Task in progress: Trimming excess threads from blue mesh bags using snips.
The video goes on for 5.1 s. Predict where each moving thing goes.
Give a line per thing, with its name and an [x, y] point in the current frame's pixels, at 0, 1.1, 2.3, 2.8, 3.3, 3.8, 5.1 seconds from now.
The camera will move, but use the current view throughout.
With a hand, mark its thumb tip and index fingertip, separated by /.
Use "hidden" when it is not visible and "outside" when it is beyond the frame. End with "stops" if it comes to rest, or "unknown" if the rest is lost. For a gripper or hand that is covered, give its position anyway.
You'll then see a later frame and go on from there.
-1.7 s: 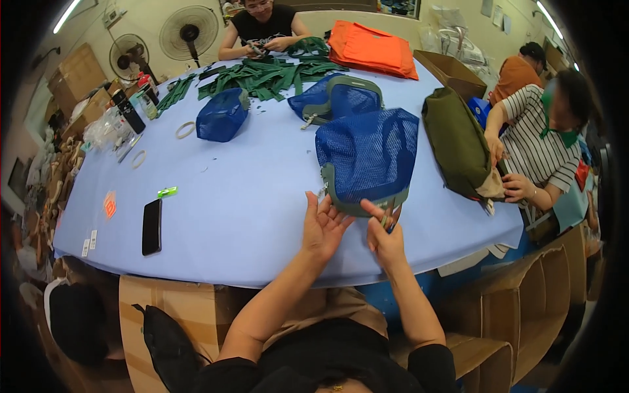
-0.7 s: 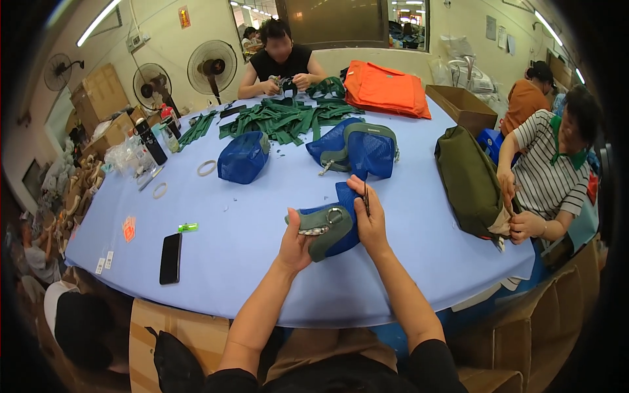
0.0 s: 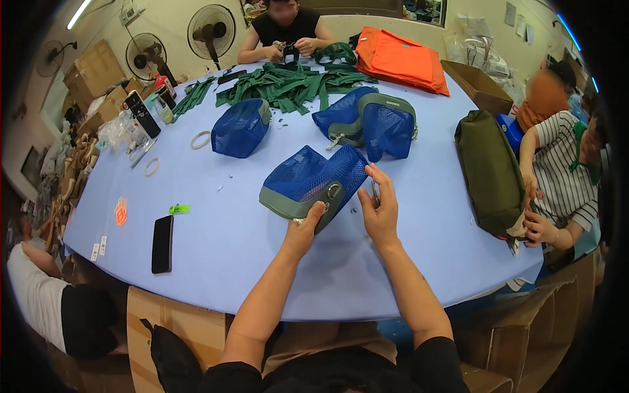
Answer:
blue mesh bag with grey-green trim: [313, 184] [335, 195] [311, 215] [306, 211] [324, 195] [312, 190] [312, 187]
metal thread snips: [375, 193] [413, 179] [390, 182] [380, 196] [397, 188] [361, 197] [356, 195]
left hand: [317, 201]/[321, 194] [340, 246]/[345, 216] [333, 216]/[332, 203] [315, 201]/[323, 183] [320, 236]/[323, 206] [289, 193]/[314, 187] [284, 194]/[311, 187]
right hand: [363, 188]/[370, 169] [399, 174]/[387, 174] [378, 180]/[368, 182] [359, 201]/[359, 192] [373, 186]/[377, 187] [355, 202]/[370, 187] [358, 201]/[368, 190]

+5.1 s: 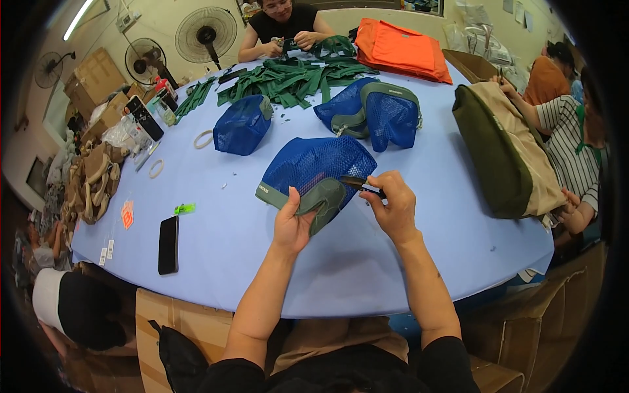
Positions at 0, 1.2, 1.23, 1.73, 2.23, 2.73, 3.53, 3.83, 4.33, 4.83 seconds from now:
metal thread snips: [362, 185] [358, 191] [359, 190] [360, 208] [370, 199] [362, 188] [358, 190] [364, 189] [375, 198] [355, 198]
left hand: [288, 186]/[316, 178] [291, 187]/[322, 182] [290, 186]/[321, 182] [306, 192]/[337, 187] [280, 189]/[312, 177] [280, 188]/[312, 177] [282, 189]/[314, 179] [282, 189]/[314, 178] [291, 191]/[324, 183] [281, 191]/[317, 180]
right hand: [364, 191]/[374, 179] [356, 199]/[365, 189] [357, 199]/[367, 188] [353, 202]/[358, 194] [352, 211]/[370, 183] [361, 195]/[372, 182] [358, 197]/[369, 185] [360, 196]/[371, 185] [358, 200]/[365, 198] [353, 206]/[363, 193]

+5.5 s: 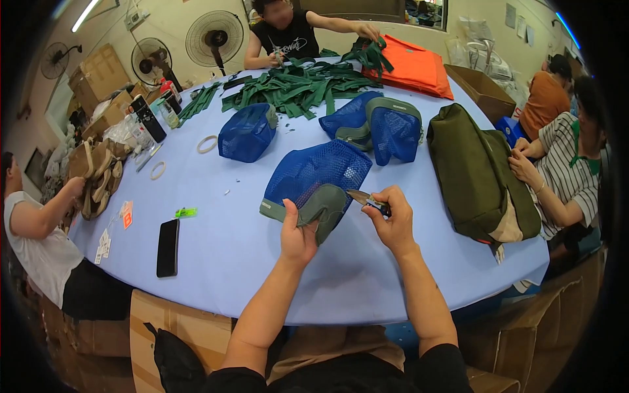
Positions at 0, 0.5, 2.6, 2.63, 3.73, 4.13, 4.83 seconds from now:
metal thread snips: [369, 201] [363, 204] [356, 211] [356, 211] [351, 212] [348, 215] [358, 210]
right hand: [364, 208]/[376, 199] [361, 210]/[373, 200] [352, 220]/[367, 206] [352, 220]/[367, 206] [348, 221]/[363, 210] [346, 225]/[359, 212] [346, 224]/[363, 207]

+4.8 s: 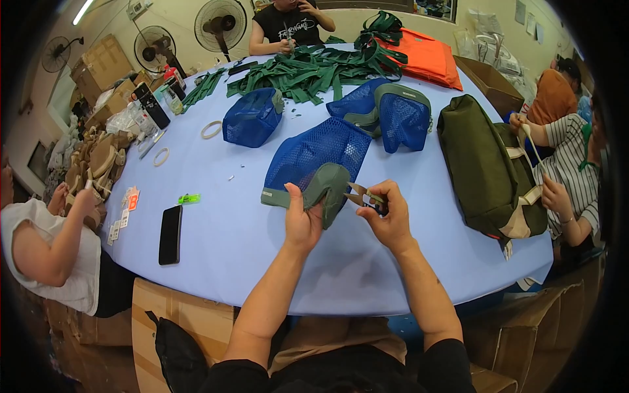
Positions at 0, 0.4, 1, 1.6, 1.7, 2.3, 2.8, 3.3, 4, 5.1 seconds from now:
metal thread snips: [366, 197] [379, 229] [366, 202] [351, 206] [350, 207] [352, 207] [351, 207] [356, 205] [358, 222] [376, 196]
left hand: [284, 184]/[323, 174] [282, 185]/[321, 170] [272, 185]/[312, 167] stops
right hand: [353, 212]/[370, 194] [363, 244]/[366, 240] [350, 219]/[359, 200] [350, 215]/[358, 200] [350, 216]/[358, 201] [350, 216]/[359, 203] [350, 216]/[358, 203] [352, 213]/[360, 202] [344, 223]/[343, 206] [364, 196]/[367, 188]

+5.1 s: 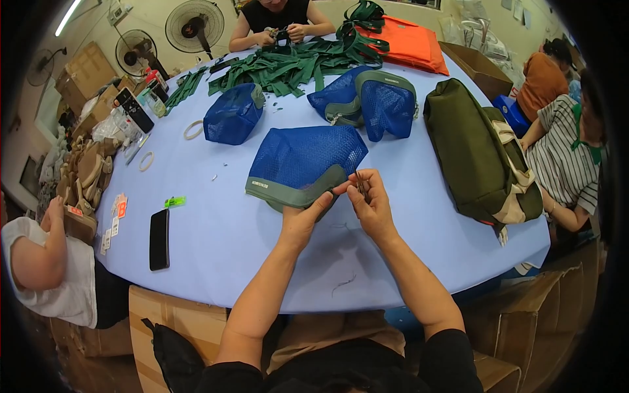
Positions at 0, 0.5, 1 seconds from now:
metal thread snips: [362, 188] [353, 199] [356, 199]
left hand: [329, 195]/[326, 180] [319, 189]/[322, 180] [317, 187]/[313, 177]
right hand: [350, 187]/[352, 179] [341, 197]/[344, 184] [345, 199]/[347, 184]

